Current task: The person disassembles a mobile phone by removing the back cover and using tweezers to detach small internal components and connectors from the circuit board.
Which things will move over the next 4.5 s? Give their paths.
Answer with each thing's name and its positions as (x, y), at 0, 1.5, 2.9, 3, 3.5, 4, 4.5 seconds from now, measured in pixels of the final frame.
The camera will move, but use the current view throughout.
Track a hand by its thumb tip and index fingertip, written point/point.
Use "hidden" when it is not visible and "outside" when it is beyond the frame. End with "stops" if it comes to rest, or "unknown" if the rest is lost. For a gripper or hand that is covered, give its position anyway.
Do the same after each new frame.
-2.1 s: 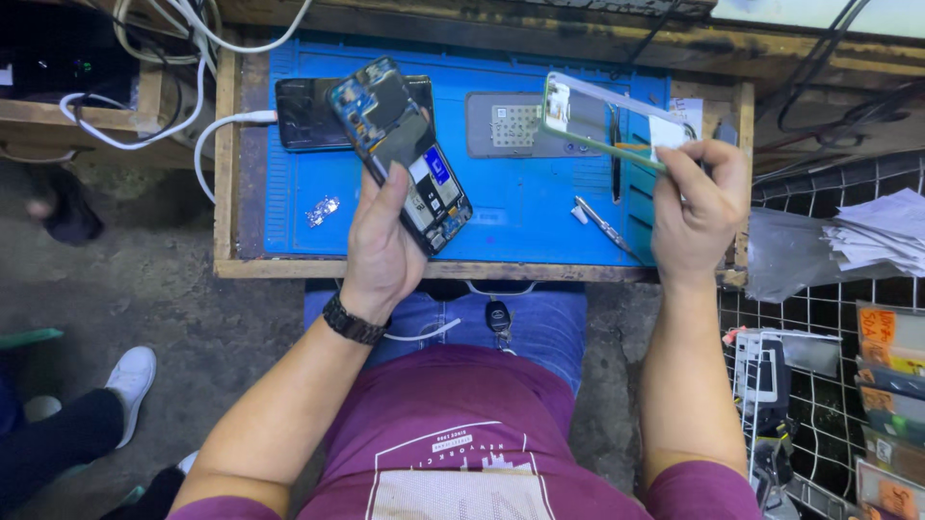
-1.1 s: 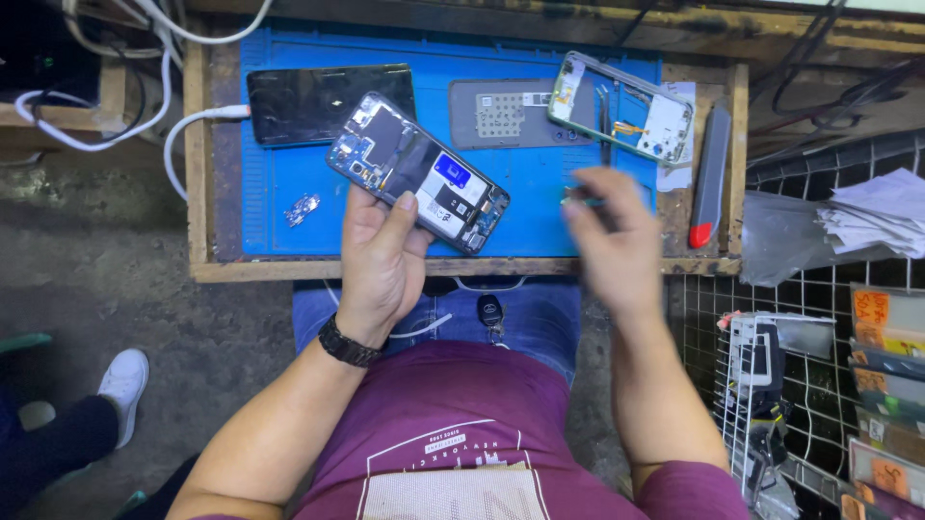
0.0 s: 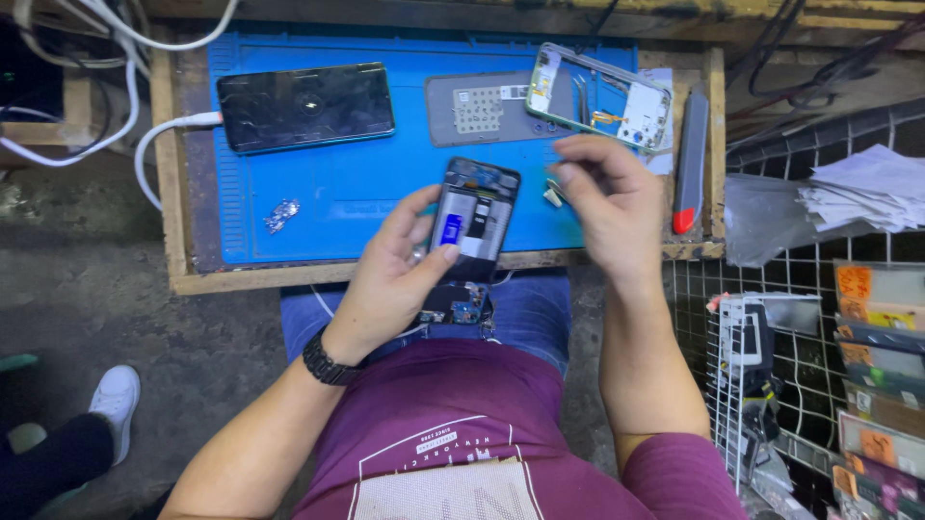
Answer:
opened phone body with exposed battery: (467, 243) (426, 239) (437, 245) stops
black curved tweezers: (584, 116) (611, 176) (418, 209) (416, 211) (415, 207) (406, 228) (455, 231)
small blue circuit board: (488, 179) (424, 170) (434, 187) (433, 187) (431, 185) (431, 187) (441, 190)
left hand: (455, 252)/(448, 187) (416, 252)/(399, 195) (424, 262)/(400, 182) (424, 262)/(398, 181) (422, 264)/(395, 181) (421, 260)/(399, 182) (425, 265)/(408, 183)
right hand: (563, 173)/(565, 155) (624, 197)/(625, 166) (458, 241)/(449, 207) (456, 239)/(446, 207) (456, 234)/(447, 204) (452, 244)/(440, 217) (470, 235)/(466, 209)

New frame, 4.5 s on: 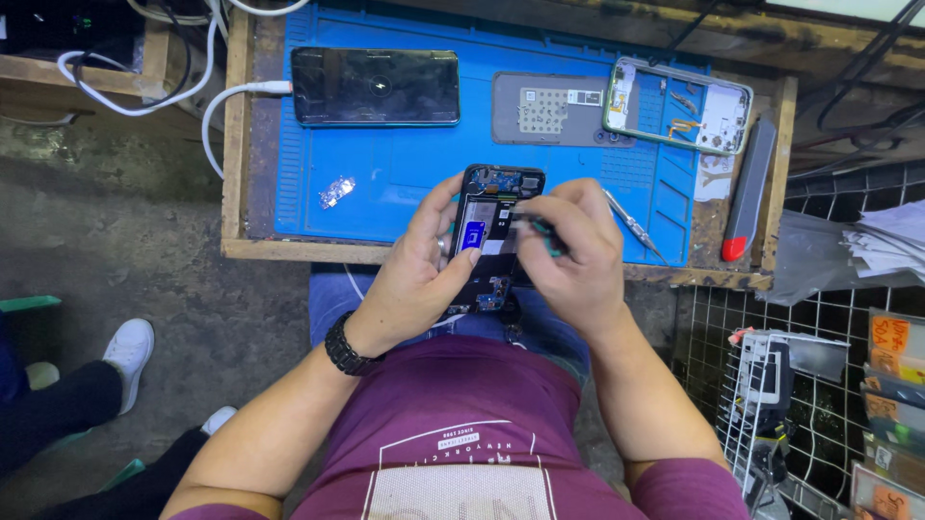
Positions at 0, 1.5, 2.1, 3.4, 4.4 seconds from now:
opened phone body with exposed battery: (493, 238) (487, 244) (488, 247) (496, 250) (477, 249)
black curved tweezers: (539, 227) (601, 200) (556, 207) (577, 178) (601, 184)
small blue circuit board: (503, 182) (495, 185) (498, 188) (510, 204) (533, 164)
left hand: (476, 256)/(471, 170) (475, 260)/(462, 165) (474, 260)/(465, 168) (474, 268)/(475, 178) (466, 247)/(451, 164)
right hand: (526, 230)/(528, 204) (577, 205)/(579, 184) (556, 216)/(554, 186) (579, 195)/(561, 172) (549, 173)/(544, 172)

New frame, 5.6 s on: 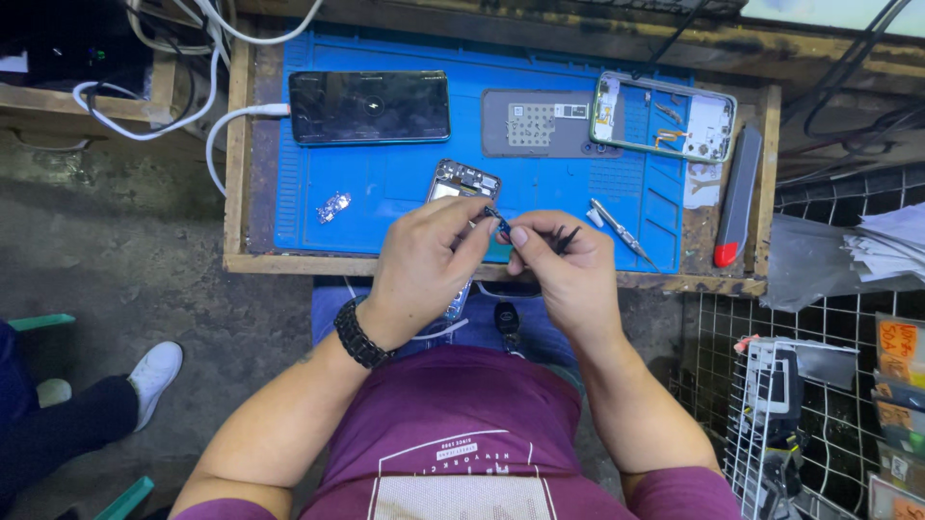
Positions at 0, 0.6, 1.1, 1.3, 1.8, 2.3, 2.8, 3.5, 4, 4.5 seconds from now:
black curved tweezers: (561, 240) (585, 230) (639, 227) (630, 226) (582, 265) (597, 245) (585, 251) (556, 217) stops
small blue circuit board: (499, 224) (518, 213) (578, 200) (570, 201) (548, 210) (540, 212) (534, 206) (527, 194) stops
left hand: (491, 224)/(488, 202) (504, 207)/(503, 207) (531, 209)/(524, 211) (530, 209)/(525, 214) (537, 211)/(549, 197) (518, 209)/(528, 200) (515, 214)/(520, 193) stops
right hand: (516, 234)/(510, 226) (539, 223)/(535, 221) (598, 209)/(594, 207) (590, 208)/(588, 208) (555, 224)/(563, 212) (560, 228)/(571, 209) (548, 227)/(560, 219) (556, 229)/(561, 208) (553, 224)/(554, 210) (551, 226)/(554, 215)

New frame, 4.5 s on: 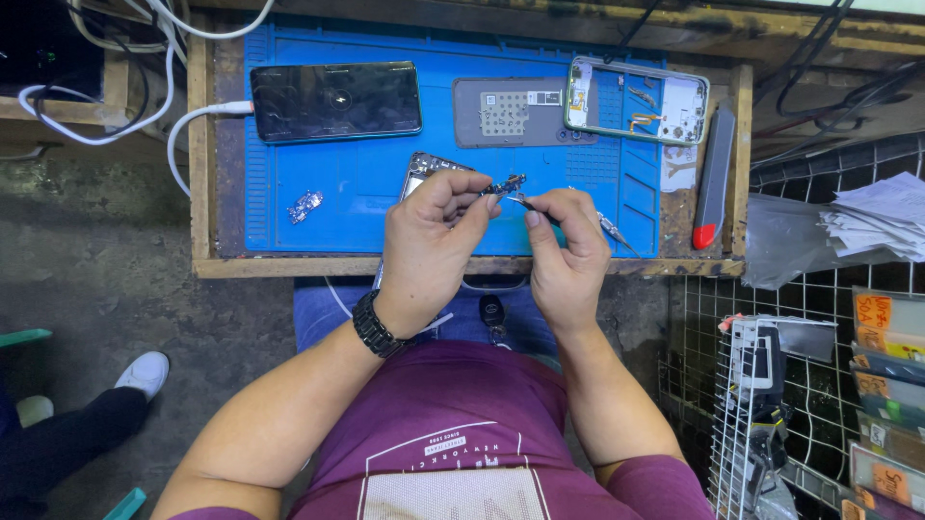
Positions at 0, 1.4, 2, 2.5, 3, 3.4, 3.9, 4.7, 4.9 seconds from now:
black curved tweezers: (533, 208) (545, 210) (524, 216) (519, 213) (518, 213) (530, 212) (519, 217) stops

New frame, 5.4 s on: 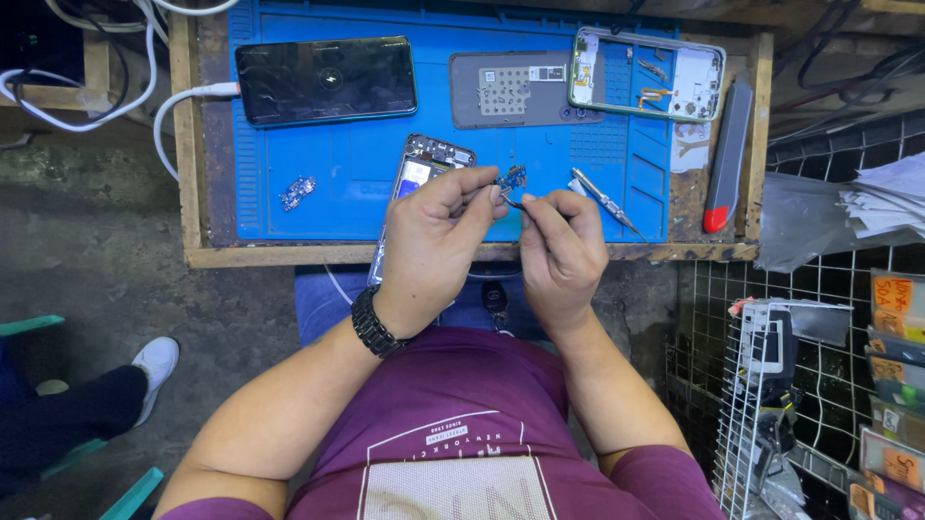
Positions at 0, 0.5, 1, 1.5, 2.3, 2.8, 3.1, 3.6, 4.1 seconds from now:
black curved tweezers: (520, 207) (530, 211) (528, 210) (567, 226) (562, 232) (561, 243) (560, 244) (562, 248) (568, 253)
small blue circuit board: (510, 179) (513, 178) (515, 180) (512, 179) (522, 204) (526, 217) (528, 220) stops
left hand: (493, 193)/(498, 172) (493, 194)/(500, 171) (497, 198)/(501, 173) (494, 195)/(496, 179) (513, 222)/(520, 197) (518, 232)/(529, 206) (520, 232)/(534, 209) (518, 235)/(528, 214) (522, 241)/(529, 223)
right hand: (526, 213)/(528, 196) (532, 216)/(539, 201) (531, 215)/(537, 200) (532, 217)/(549, 185) (526, 209)/(534, 199) (528, 217)/(538, 209) (530, 221)/(541, 213) (529, 224)/(540, 217) (531, 230)/(545, 224)

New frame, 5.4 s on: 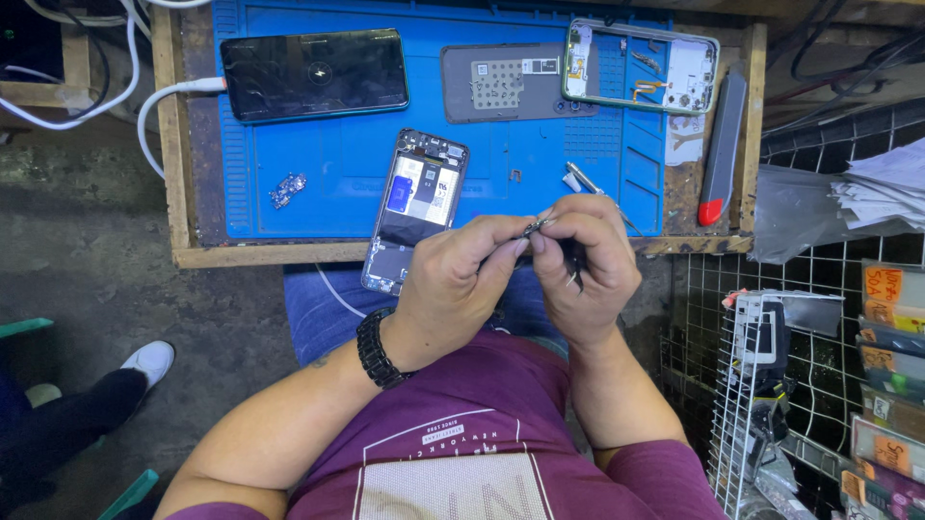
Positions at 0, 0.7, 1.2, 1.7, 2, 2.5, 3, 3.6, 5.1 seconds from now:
black curved tweezers: (571, 260) (574, 271) (577, 257) (557, 227) (546, 222) stops
small blue circuit board: (530, 228) (539, 232) (531, 218) (518, 206) (518, 207) (521, 209) stops
left hand: (523, 241)/(533, 223) (533, 248)/(546, 227) (524, 239)/(529, 218) (511, 224)/(522, 208) (513, 226)/(520, 207) (515, 227)/(523, 211) (516, 230)/(526, 210) (517, 229)/(526, 209) (518, 234)/(528, 219)
right hand: (530, 231)/(546, 225) (542, 230)/(557, 230) (544, 228)/(562, 217) (553, 230)/(563, 199) (547, 229)/(553, 205) (543, 230)/(547, 203) (550, 230)/(555, 209) (547, 227)/(551, 206) (541, 229)/(543, 202)

